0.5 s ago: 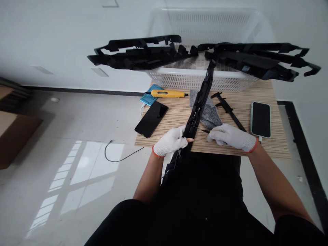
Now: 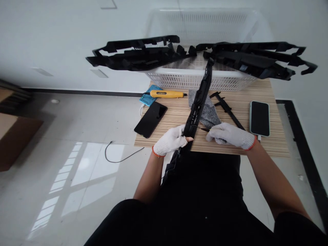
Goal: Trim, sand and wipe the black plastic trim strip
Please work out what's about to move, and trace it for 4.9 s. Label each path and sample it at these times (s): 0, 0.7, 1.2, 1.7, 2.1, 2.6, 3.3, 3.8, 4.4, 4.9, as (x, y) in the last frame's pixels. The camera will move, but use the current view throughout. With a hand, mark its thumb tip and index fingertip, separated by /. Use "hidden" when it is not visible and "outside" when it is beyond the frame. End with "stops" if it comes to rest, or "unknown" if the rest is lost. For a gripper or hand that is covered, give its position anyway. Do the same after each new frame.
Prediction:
black plastic trim strip: (194, 119) (193, 114) (197, 96) (199, 99) (193, 104) (199, 83) (207, 86) (206, 85) (193, 92) (200, 114)
yellow utility knife: (209, 131) (217, 131) (215, 129) (216, 127) (218, 129) (211, 134) (216, 130) (215, 128) (217, 137) (228, 126)
left hand: (192, 140)/(187, 137) (196, 133)/(190, 132) (203, 119)/(197, 123) (193, 116)/(195, 115) (200, 114)/(201, 112) (189, 130)/(193, 125) (161, 154)/(164, 152) (128, 204)/(134, 202) (209, 109)/(204, 106) (205, 110)/(205, 109)
right hand: (208, 133)/(211, 142) (203, 136)/(210, 135) (202, 136)/(211, 130) (203, 134)/(212, 127) (207, 129)/(204, 126) (200, 137)/(204, 139) (206, 134)/(210, 137) (205, 133)/(208, 135) (205, 141)/(206, 136) (220, 133)/(221, 125)

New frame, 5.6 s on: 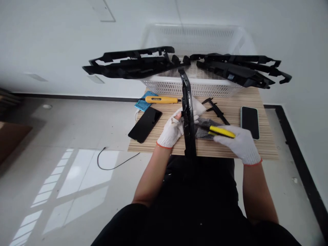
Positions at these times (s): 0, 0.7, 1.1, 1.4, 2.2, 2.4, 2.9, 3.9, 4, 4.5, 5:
yellow utility knife: (219, 131) (217, 111) (232, 106) (225, 115) (232, 122) stops
white and grey sanding block: (199, 107) (199, 107) (199, 107) (199, 107) (212, 104) (198, 107) (194, 103) (215, 94) (204, 106) (198, 108) (221, 102)
left hand: (184, 110)/(190, 109) (179, 85)/(187, 98) (195, 127)/(191, 121) (191, 142)/(186, 132) (190, 134)/(186, 125) (193, 132)/(188, 126) (193, 134)/(186, 127) (194, 135)/(188, 129) stops
right hand: (213, 137)/(213, 128) (214, 117)/(218, 105) (226, 113)/(232, 103) (225, 121)/(226, 112) (219, 109)/(227, 87) (211, 104)/(215, 87) (205, 96)/(205, 88) (212, 102)/(214, 95) (211, 98)/(214, 105) (204, 97)/(210, 112) (233, 103)/(228, 102)

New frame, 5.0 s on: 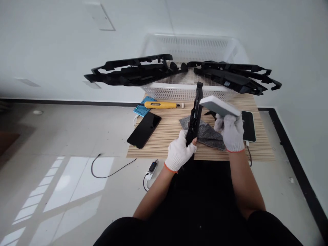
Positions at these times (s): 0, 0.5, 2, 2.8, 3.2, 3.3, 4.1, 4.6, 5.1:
black plastic trim strip: (192, 132) (191, 135) (190, 124) (190, 123) (191, 124) (190, 124) (191, 109) (192, 108) (192, 107)
white and grey sanding block: (219, 107) (211, 135) (203, 116) (202, 114) (197, 113) (200, 113) (196, 115) (193, 117) (192, 117)
left hand: (195, 140)/(188, 135) (192, 159)/(183, 141) (187, 142)/(183, 134) (188, 139)/(184, 139) stops
right hand: (230, 108)/(225, 107) (218, 132)/(219, 140) (206, 117)/(214, 126) (204, 114)/(211, 123) (200, 112)/(209, 120) (203, 110)/(210, 119) unknown

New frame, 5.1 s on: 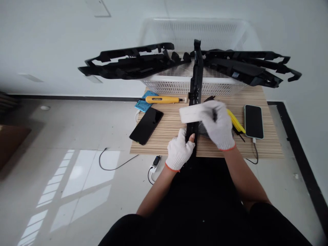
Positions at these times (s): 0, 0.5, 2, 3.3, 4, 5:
black plastic trim strip: (195, 101) (194, 110) (198, 103) (198, 98) (198, 90) (186, 79)
white and grey sanding block: (196, 113) hidden (204, 112) (207, 115) (205, 113) (202, 114)
left hand: (191, 136)/(186, 134) (191, 136)/(187, 134) (194, 143)/(186, 132) (195, 136)/(188, 133) (199, 147)/(190, 133) (191, 133)/(187, 126)

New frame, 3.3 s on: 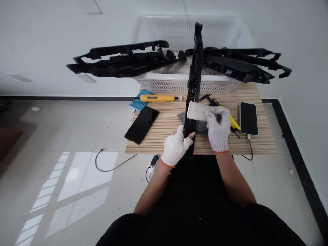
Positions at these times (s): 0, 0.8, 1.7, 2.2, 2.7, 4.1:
black plastic trim strip: (193, 96) (193, 88) (180, 77) (182, 75) (185, 73) (180, 75)
white and grey sanding block: (202, 113) (199, 110) (197, 112) (196, 113) hidden (198, 112)
left hand: (191, 134)/(184, 131) (195, 145)/(186, 131) (186, 131)/(183, 124) (186, 131)/(182, 136) (191, 142)/(180, 119) (189, 140)/(182, 129)

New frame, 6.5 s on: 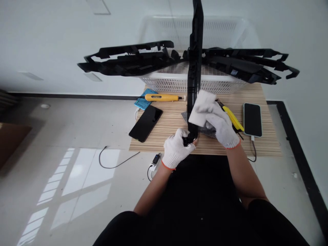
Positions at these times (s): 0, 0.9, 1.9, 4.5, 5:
black plastic trim strip: (195, 74) (197, 74) (197, 73) (202, 73) (202, 72)
white and grey sanding block: hidden (204, 107) (204, 107) (196, 145) (200, 141)

